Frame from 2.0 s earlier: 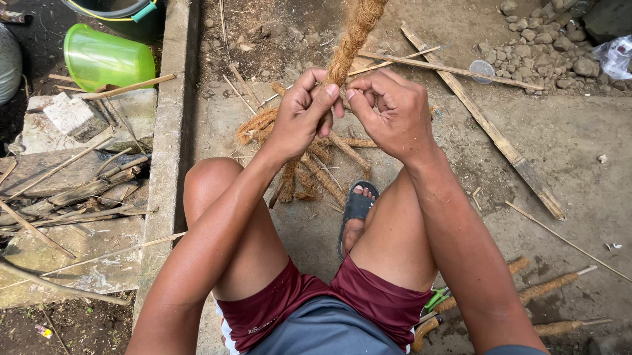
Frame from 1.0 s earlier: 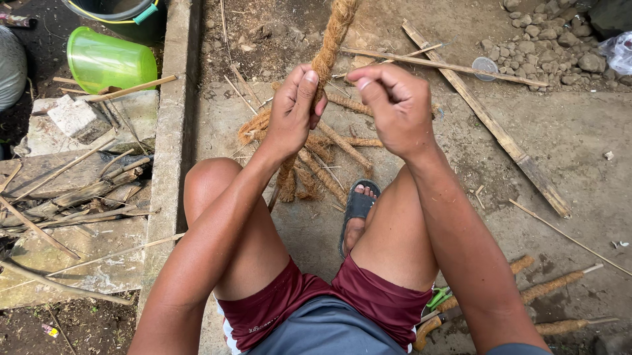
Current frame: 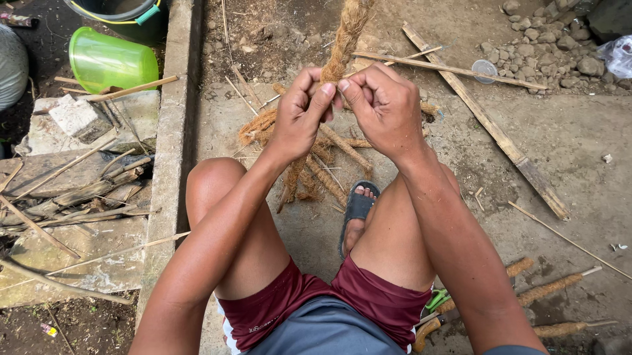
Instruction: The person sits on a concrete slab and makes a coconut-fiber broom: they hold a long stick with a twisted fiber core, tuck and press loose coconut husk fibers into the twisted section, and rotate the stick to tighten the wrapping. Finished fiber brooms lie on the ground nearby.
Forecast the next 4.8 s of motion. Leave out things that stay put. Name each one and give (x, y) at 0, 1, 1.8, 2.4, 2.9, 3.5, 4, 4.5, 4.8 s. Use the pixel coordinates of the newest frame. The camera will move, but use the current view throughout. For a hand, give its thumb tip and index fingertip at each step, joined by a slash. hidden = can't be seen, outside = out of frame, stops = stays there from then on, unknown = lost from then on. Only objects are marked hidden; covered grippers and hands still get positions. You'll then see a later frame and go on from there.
coconut-fiber wrapped stick: (330, 79) (331, 79) (329, 73) (350, 90) (315, 70) (329, 81) (328, 76) (338, 83) (334, 80)
left hand: (330, 85)/(333, 79) (322, 85)/(325, 51) (320, 83)/(335, 78) (345, 104)/(355, 99) (311, 75)/(323, 68) (319, 85)/(329, 88) (324, 86)/(334, 71) (327, 83)/(334, 72) (337, 91)/(335, 71)
right hand: (345, 83)/(350, 89) (336, 94)/(338, 99) (401, 50)/(380, 66) (385, 53)/(383, 74) (347, 85)/(342, 95) (341, 92)/(363, 118) (338, 97)/(346, 117) (345, 94)/(348, 111) (351, 94)/(353, 97)

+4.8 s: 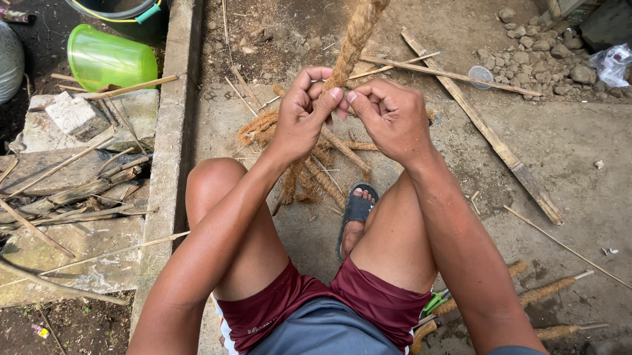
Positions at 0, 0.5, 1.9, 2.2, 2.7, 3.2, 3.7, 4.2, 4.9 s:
coconut-fiber wrapped stick: (336, 83) (342, 82) (339, 89) (336, 83) (326, 83) (347, 93) (339, 88) (331, 82) (340, 82)
left hand: (338, 93)/(336, 74) (332, 91)/(342, 79) (329, 89)/(338, 94) (335, 92)/(339, 81) (313, 79)/(332, 72) (343, 104)/(346, 102) (337, 98)/(342, 98) (322, 78)/(347, 86) (340, 89)/(349, 95)
right hand: (352, 97)/(354, 100) (357, 87)/(361, 88) (348, 98)/(364, 119) (354, 97)/(348, 103) (404, 66)/(374, 65) (407, 62)/(409, 91) (394, 56)/(388, 77) (421, 53)/(407, 70) (403, 63)/(399, 85)

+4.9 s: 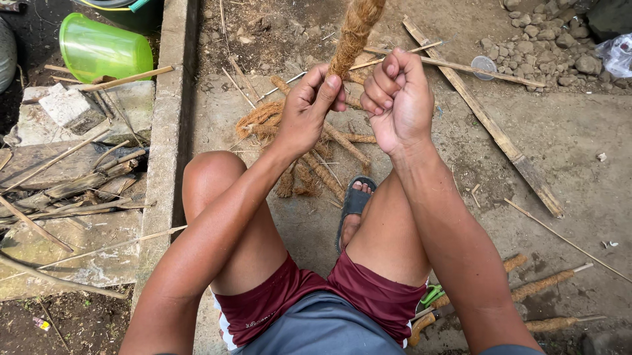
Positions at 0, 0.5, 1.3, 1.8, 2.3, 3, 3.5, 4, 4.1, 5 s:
coconut-fiber wrapped stick: (337, 71) (365, 94) (348, 83) (343, 74) (358, 92) (348, 77) (367, 93) (347, 78) (339, 72) (343, 78)
left hand: (336, 78)/(346, 84) (346, 92)/(362, 111) (338, 90)/(346, 97) (331, 83)/(346, 87) (338, 92)/(351, 113) (337, 88)/(348, 85) (346, 100)/(366, 100) (345, 93)/(350, 83) (337, 84)/(346, 78) (342, 96)/(344, 86)
right hand: (402, 50)/(397, 73) (412, 47)/(398, 68) (396, 49)/(389, 72) (397, 52)/(386, 75) (405, 52)/(402, 75) (402, 49)/(397, 75) (408, 46)/(387, 65) (399, 49)/(393, 70) stops

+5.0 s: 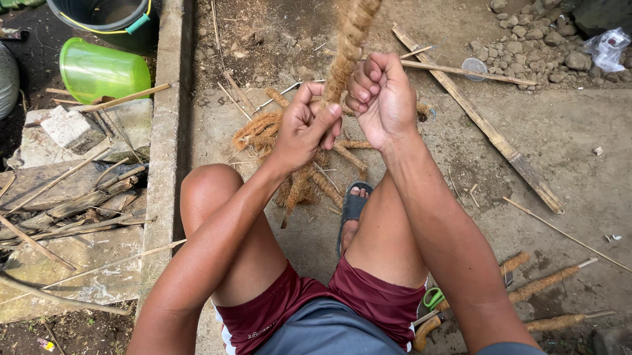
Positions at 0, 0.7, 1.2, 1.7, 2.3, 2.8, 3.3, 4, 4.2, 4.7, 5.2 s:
coconut-fiber wrapped stick: (334, 87) (341, 93) (335, 92) (344, 96) (293, 58) (250, 61) (246, 42) (171, 55) (175, 58) (224, 68) (268, 44)
left hand: (334, 105)/(335, 94) (325, 98)/(341, 95) (331, 107)/(340, 102) (328, 101)/(342, 85) (287, 64)/(298, 67) outside/(241, 9) outside outside/(129, 1) outside/(135, 9) (206, 31)/(224, 39) (262, 53)/(273, 58)
right hand: (379, 53)/(380, 78) (395, 52)/(396, 79) (380, 50)/(381, 76) (378, 54)/(375, 81) (371, 56)/(356, 70) (357, 97)/(349, 97) (283, 41)/(285, 13) (248, 133)/(238, 142) (244, 137)/(250, 152) (270, 86)/(260, 63) (288, 84)/(278, 86)

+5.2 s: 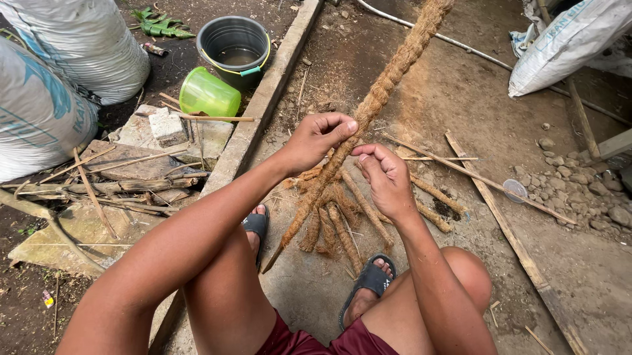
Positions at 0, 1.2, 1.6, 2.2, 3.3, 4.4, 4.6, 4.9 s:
coconut-fiber wrapped stick: (359, 122) (369, 128) (382, 130) (397, 131) (387, 125) (382, 117) (383, 119) (389, 127)
left hand: (353, 127)/(358, 132) (366, 135)/(373, 129) (374, 129)/(385, 121) (382, 135)/(396, 126) (380, 131)/(388, 125) (376, 121)/(378, 133) (376, 122)/(378, 133) (382, 129)/(382, 139)
right hand: (364, 155)/(355, 153) (377, 142)/(376, 138) (386, 139)/(391, 120) (393, 137)/(407, 135) (392, 136)/(399, 131) (421, 154)/(413, 161) (419, 139)/(411, 130) (383, 143)/(385, 157)

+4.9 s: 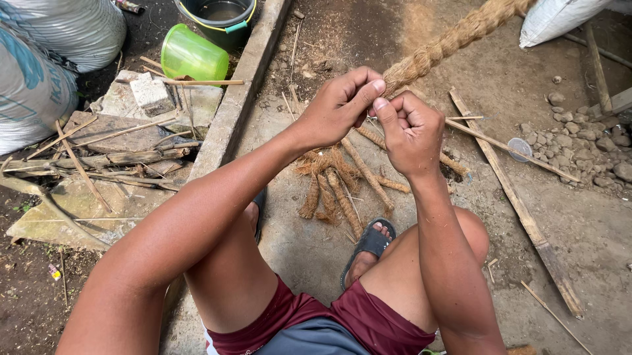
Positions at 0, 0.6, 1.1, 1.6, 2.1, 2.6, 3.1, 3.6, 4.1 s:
coconut-fiber wrapped stick: (389, 81) (390, 66) (375, 97) (527, 110) outside outside (493, 351) (505, 330) (529, 292)
left hand: (381, 83)/(381, 95) (380, 72)/(389, 80) (376, 78)/(389, 55) (330, 87)/(326, 58) (308, 180)/(303, 169) (280, 203)/(274, 197) (281, 213)/(275, 210) (280, 215)/(274, 215) (280, 214)/(275, 217)
right hand: (382, 100)/(385, 116) (398, 98)/(400, 115) (387, 97)/(378, 100) (593, 118)/(566, 133) outside outside outside (549, 351)/(535, 344) (567, 304)/(554, 299)

